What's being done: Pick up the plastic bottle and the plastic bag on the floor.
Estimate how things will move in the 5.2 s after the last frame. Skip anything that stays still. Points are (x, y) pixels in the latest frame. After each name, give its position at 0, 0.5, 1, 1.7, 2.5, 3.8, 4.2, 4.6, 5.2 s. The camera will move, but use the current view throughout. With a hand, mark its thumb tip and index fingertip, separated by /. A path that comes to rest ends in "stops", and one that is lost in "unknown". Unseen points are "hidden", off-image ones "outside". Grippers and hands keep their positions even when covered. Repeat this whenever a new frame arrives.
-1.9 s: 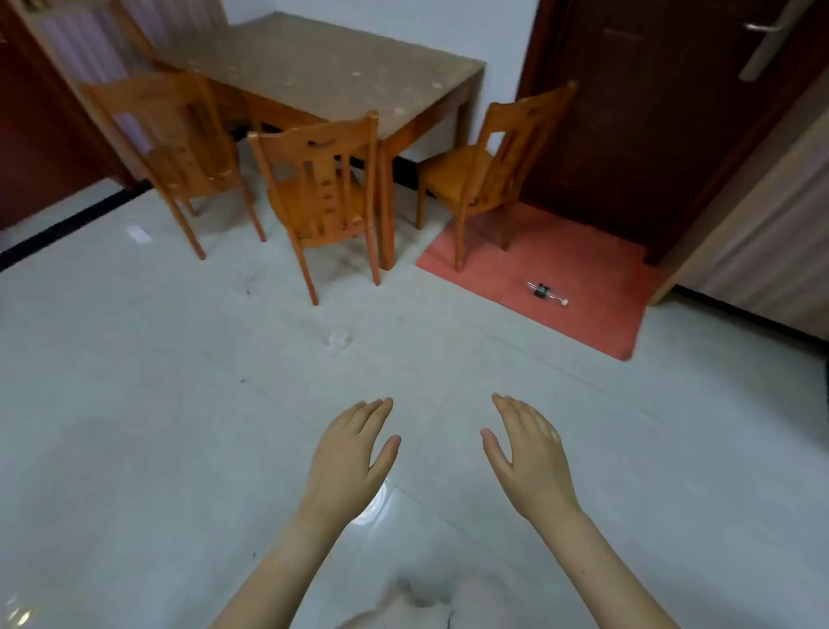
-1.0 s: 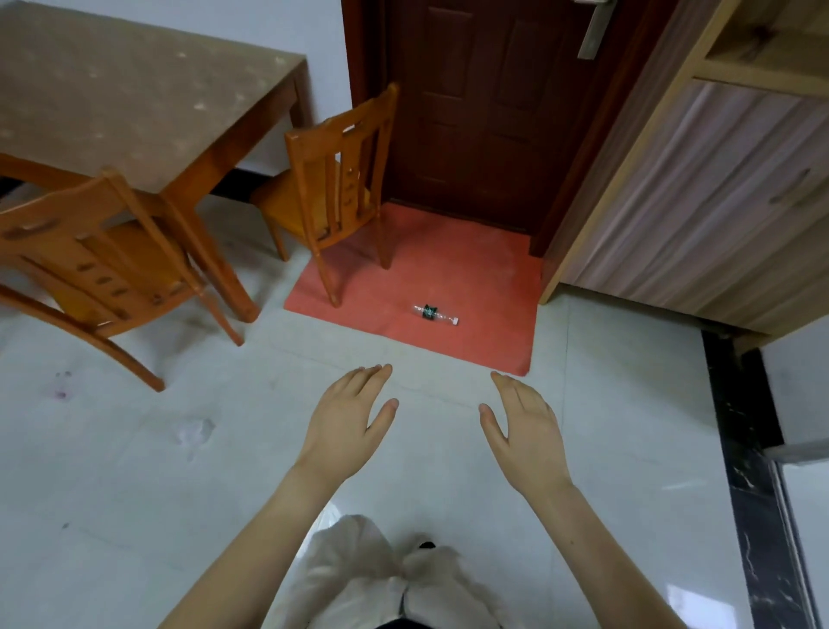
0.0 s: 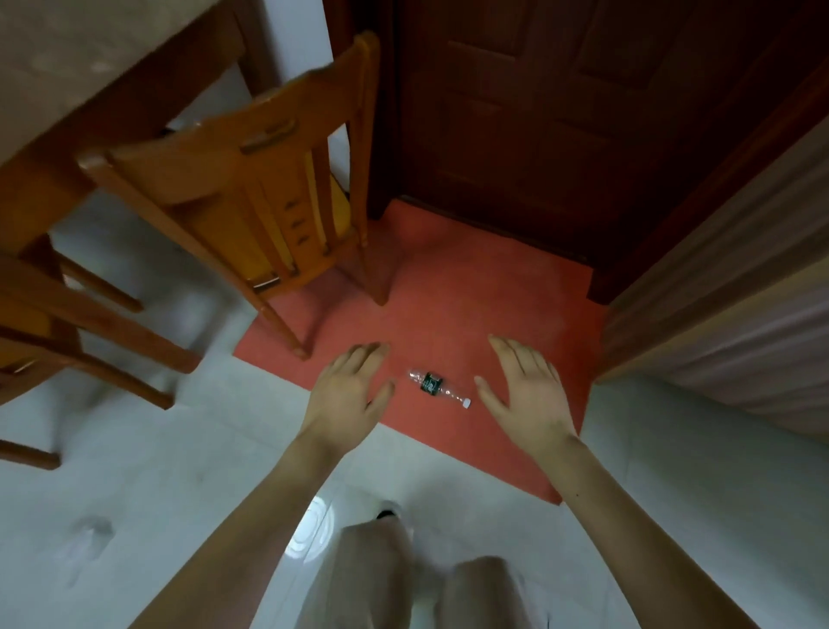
clear plastic bottle with green label: (435, 385) (435, 385) (427, 378) (432, 321) outside outside outside (53, 489) (69, 485)
left hand: (389, 378)/(386, 349) (395, 386)/(394, 367) (387, 392)/(385, 377) (337, 382)/(329, 339) unknown
right hand: (482, 375)/(494, 341) (437, 384)/(443, 366) (433, 392)/(436, 368) (440, 374)/(465, 310) outside outside outside (66, 504)/(63, 473) (79, 500)/(80, 471)

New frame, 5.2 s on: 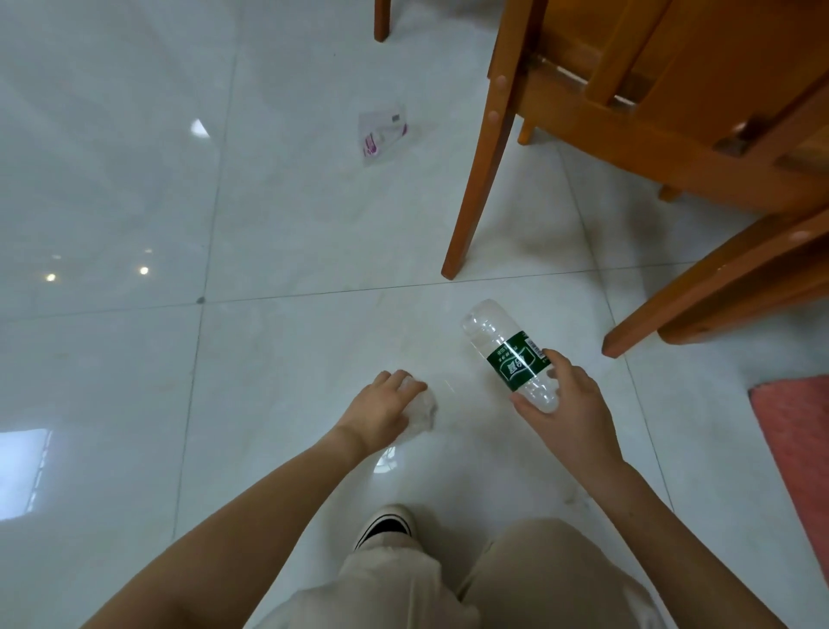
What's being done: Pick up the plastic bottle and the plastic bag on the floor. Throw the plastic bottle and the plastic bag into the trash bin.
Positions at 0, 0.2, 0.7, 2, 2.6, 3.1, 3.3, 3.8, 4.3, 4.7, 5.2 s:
clear plastic bottle with green label: (514, 357) (538, 338) hidden hidden hidden hidden hidden outside outside outside outside
crumpled translucent plastic bag: (418, 410) (406, 377) hidden hidden hidden hidden hidden outside outside outside outside
left hand: (396, 417)/(420, 386) (388, 392)/(409, 345) unknown
right hand: (510, 397)/(541, 355) (532, 389)/(572, 335) unknown

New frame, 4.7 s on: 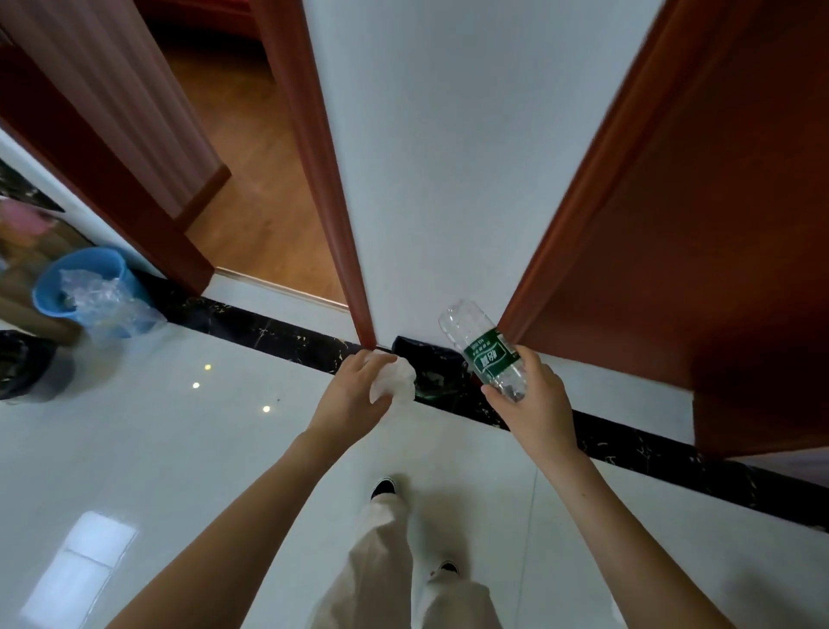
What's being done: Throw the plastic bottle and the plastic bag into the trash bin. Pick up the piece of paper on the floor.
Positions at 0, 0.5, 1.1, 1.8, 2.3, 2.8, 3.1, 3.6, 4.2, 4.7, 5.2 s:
clear plastic bottle with green label: (487, 351) (457, 327) (451, 352) (421, 356) (421, 365) (419, 330) hidden hidden hidden hidden hidden
crumpled translucent plastic bag: (394, 381) (405, 345) (422, 359) hidden hidden hidden hidden hidden hidden hidden hidden
left hand: (390, 393)/(393, 359) (402, 351)/(404, 332) (420, 368)/(423, 350) (400, 377)/(397, 359) (398, 379)/(394, 362) (402, 327)/(404, 310) (403, 314)/(414, 293) (476, 463)/(499, 433) outside outside outside
right hand: (482, 387)/(503, 351) (453, 349)/(468, 328) (450, 371)/(461, 351) (429, 372)/(435, 350) (425, 370)/(432, 351) (449, 329)/(463, 318) (496, 349)/(519, 335) outside/(656, 616) outside outside unknown

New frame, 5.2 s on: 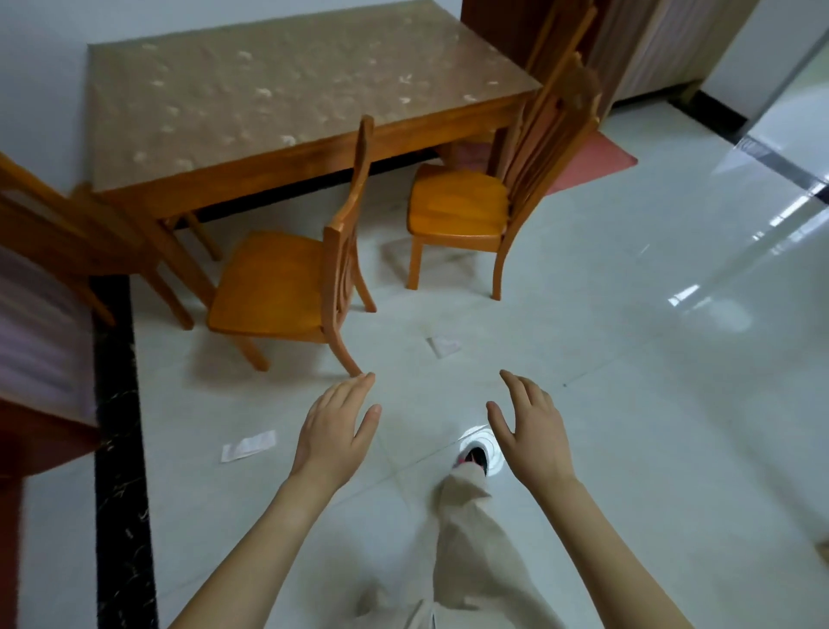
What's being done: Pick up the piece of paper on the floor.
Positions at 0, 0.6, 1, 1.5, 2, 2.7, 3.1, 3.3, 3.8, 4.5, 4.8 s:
small flat clear plastic pouch with purple print: (446, 346) (446, 346) (446, 346) (446, 346) (454, 325) (494, 191) (431, 257) (358, 285) (185, 330) (228, 381) (250, 406)
left hand: (376, 403)/(373, 377) (456, 257)/(445, 250) (430, 294)/(424, 288) (422, 332)/(418, 327) (428, 322)/(424, 317) (458, 195)/(443, 187) (389, 289)/(368, 272) (307, 347)/(283, 332) (113, 422)/(93, 409) (209, 423)/(192, 421) (247, 439)/(229, 439)
right hand: (493, 403)/(504, 374) (508, 255)/(511, 246) (459, 293)/(463, 289) (437, 351)/(444, 332) (450, 333)/(458, 317) (490, 211)/(502, 176) (431, 281)/(429, 237) (364, 312)/(357, 268) (180, 355)/(184, 311) (226, 395)/(225, 369) (250, 420)/(248, 397)

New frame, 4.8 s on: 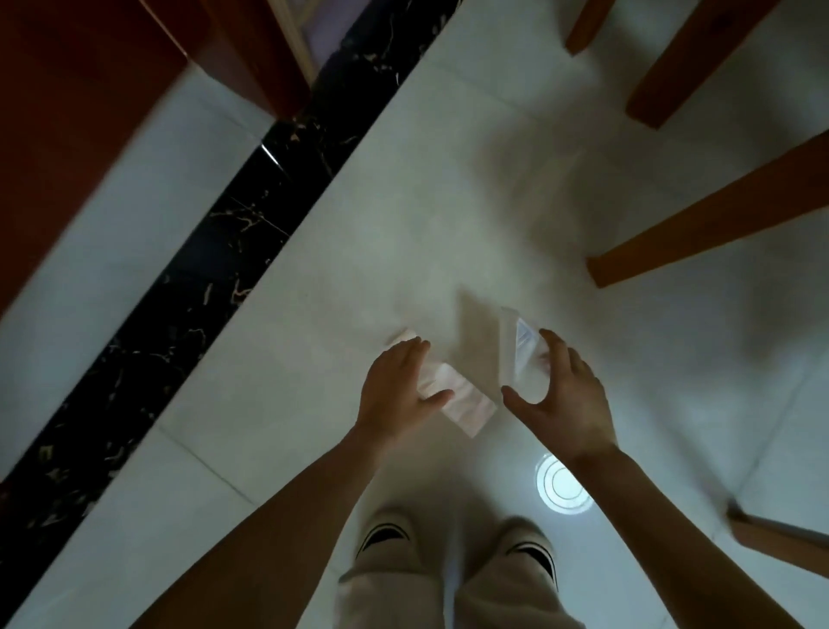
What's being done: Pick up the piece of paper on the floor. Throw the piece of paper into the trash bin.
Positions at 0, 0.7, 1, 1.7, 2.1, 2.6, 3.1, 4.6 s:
small flat clear plastic pouch with purple print: (522, 351) (572, 352) hidden hidden hidden hidden hidden outside
white slip of paper: (448, 388) (444, 376) hidden hidden hidden hidden hidden outside
left hand: (450, 394)/(425, 349) (421, 366)/(423, 354) unknown
right hand: (497, 392)/(542, 333) (529, 403)/(592, 326) unknown

